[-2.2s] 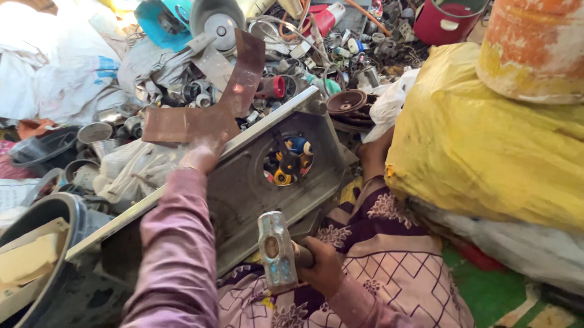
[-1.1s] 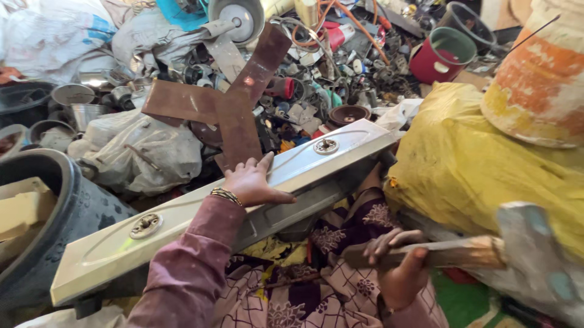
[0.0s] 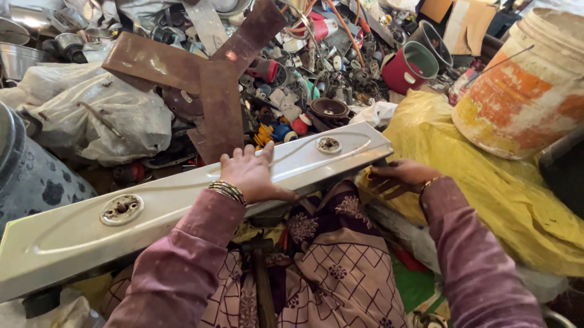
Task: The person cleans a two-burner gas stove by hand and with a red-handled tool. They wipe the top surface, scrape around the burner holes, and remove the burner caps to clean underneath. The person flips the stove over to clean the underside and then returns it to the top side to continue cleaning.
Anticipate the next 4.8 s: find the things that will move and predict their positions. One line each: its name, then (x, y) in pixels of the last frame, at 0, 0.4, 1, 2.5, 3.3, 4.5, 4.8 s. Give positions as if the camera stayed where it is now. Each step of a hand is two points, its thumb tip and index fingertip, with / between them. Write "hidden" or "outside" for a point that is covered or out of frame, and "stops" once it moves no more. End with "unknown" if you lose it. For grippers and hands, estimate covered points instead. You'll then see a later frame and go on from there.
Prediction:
steel two-burner gas stove: (210, 205) (215, 203) (208, 206) (236, 220) (244, 209) (223, 217) (227, 215)
left hand: (295, 204)/(268, 142) (296, 194)/(272, 137) (271, 217)/(264, 151) (130, 296)/(107, 278) (134, 291)/(101, 263) (121, 291)/(96, 254) (126, 291)/(100, 256)
right hand: (375, 169)/(372, 177) (377, 169)/(381, 175) (374, 177)/(369, 178) (343, 215)/(350, 213) (346, 220)/(353, 217) (346, 216)/(350, 212) (350, 213)/(353, 210)

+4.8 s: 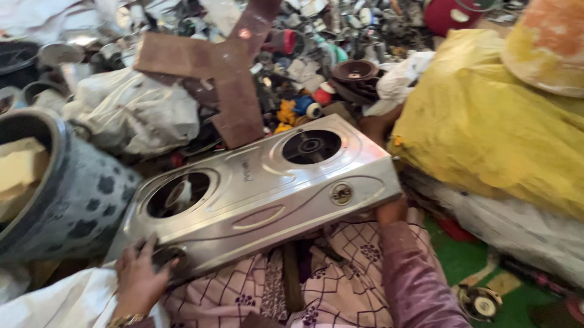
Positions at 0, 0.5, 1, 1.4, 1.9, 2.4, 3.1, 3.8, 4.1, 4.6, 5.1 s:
steel two-burner gas stove: (255, 196) (264, 192) (262, 193) (261, 194) (264, 197) (261, 193) (260, 199) (247, 206) (211, 191) (218, 194) (218, 197)
left hand: (176, 264)/(153, 235) (177, 262)/(152, 235) (179, 265)/(152, 239) (197, 253)/(157, 238) (283, 243)/(236, 206) (301, 224)/(257, 185) (304, 207)/(273, 172) (277, 204)/(269, 187) (273, 202)/(268, 188) (280, 207)/(272, 184) (271, 204)/(273, 187)
right hand: (380, 187)/(383, 184) (380, 187)/(387, 183) (377, 185)/(385, 186) (376, 188)/(384, 189) (375, 189)/(383, 182) (380, 191)/(390, 182) (378, 204)/(388, 189) (391, 206)/(397, 195) (398, 217)/(406, 199) (327, 97)/(336, 97) (303, 127)/(307, 122)

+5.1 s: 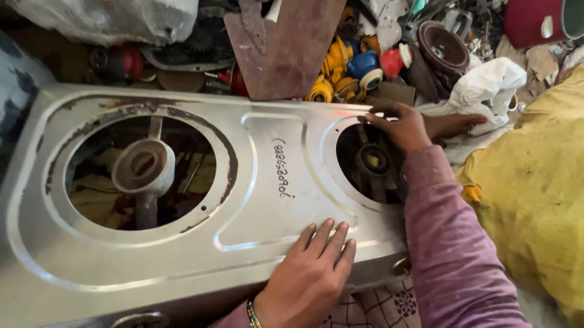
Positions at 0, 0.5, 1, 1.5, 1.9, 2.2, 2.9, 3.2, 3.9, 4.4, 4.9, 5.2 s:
right hand: (372, 115)/(378, 107) (385, 103)/(391, 92) (369, 118)/(370, 110) (379, 121)/(369, 110) (375, 107)/(372, 92) (378, 116)/(368, 105) (379, 120)/(366, 108) (368, 130)/(357, 119) (385, 118)/(368, 109) (388, 117)/(368, 108) (388, 113)/(371, 107) (389, 125)/(369, 112)

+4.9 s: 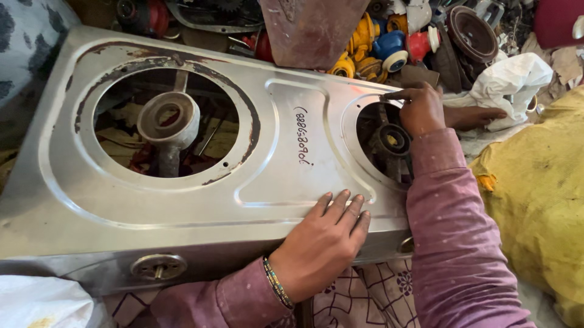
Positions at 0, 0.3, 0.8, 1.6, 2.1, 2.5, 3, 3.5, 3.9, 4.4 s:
steel two-burner gas stove: (255, 166) (256, 166) (268, 166) (361, 207) (353, 220) (341, 213) (323, 207) (293, 194) (308, 194) (292, 165)
yellow-shafted screwdriver: hidden hidden hidden hidden (388, 306) (388, 306) (387, 299) (470, 327) outside (422, 274)
left hand: (350, 241)/(361, 210) (350, 241)/(360, 210) (366, 238)/(365, 209) (374, 244)/(369, 224) (384, 246)/(378, 221) (377, 247)/(372, 220) (380, 249)/(370, 223) (369, 246)/(361, 217) (380, 252)/(375, 223) (394, 117)/(373, 90)
right hand: (407, 100)/(391, 92) (407, 112)/(388, 97) (441, 89)/(451, 80) outside outside (381, 289)/(376, 276) (370, 285)/(376, 266) outside/(473, 311) outside/(480, 311) (371, 260)/(361, 264)

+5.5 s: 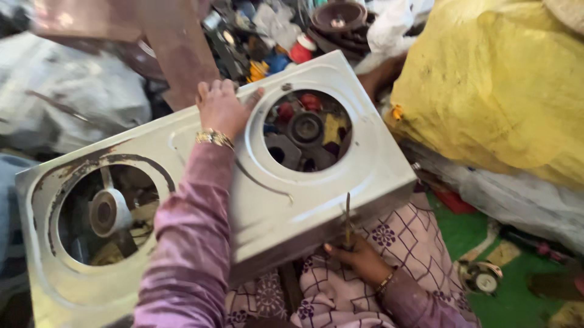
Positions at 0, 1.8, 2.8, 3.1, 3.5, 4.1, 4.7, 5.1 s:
steel two-burner gas stove: (219, 191) (182, 136) (185, 150) (186, 154) (218, 171) (203, 204) (195, 194) (210, 215)
yellow-shafted screwdriver: (348, 233) hidden hidden hidden hidden hidden (262, 258) (262, 258)
long red screwdriver: hidden hidden hidden hidden hidden hidden (305, 230) (351, 221)
left hand: (263, 93)/(234, 91) (202, 122)/(177, 70) unknown
right hand: (329, 251)/(327, 246) (347, 248)/(339, 235) (319, 238)/(312, 222) (317, 232)/(311, 222) (305, 223)/(297, 211) (300, 233)/(297, 227) (322, 234)/(320, 226) (371, 241)/(360, 221)

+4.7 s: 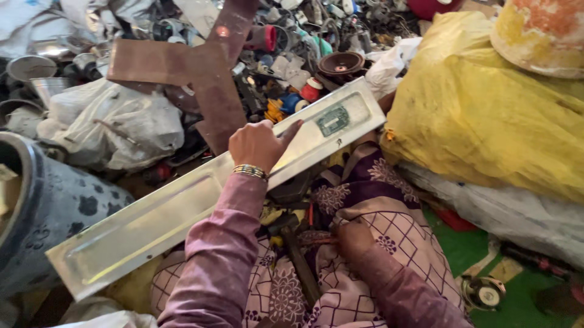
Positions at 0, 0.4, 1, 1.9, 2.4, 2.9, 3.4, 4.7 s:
steel two-burner gas stove: (228, 191) (239, 208) (236, 162) (234, 205) (241, 167) (243, 172) (249, 172) (242, 175)
long red screwdriver: (321, 240) (361, 224) (428, 249) (391, 231) (412, 234) (387, 238) (385, 222) (385, 210)
left hand: (301, 126)/(269, 140) (307, 150)/(272, 157) (300, 103)/(266, 117) (293, 157)/(265, 162) (306, 100)/(277, 109) (315, 95)/(297, 103) (324, 94)/(302, 102) (319, 95)/(314, 98)
right hand: (337, 242)/(335, 235) (380, 240)/(369, 224) (455, 266)/(451, 254) (383, 251)/(383, 247) (399, 250)/(399, 254) (393, 272)/(395, 249) (396, 262)/(391, 229) (397, 256)/(395, 218)

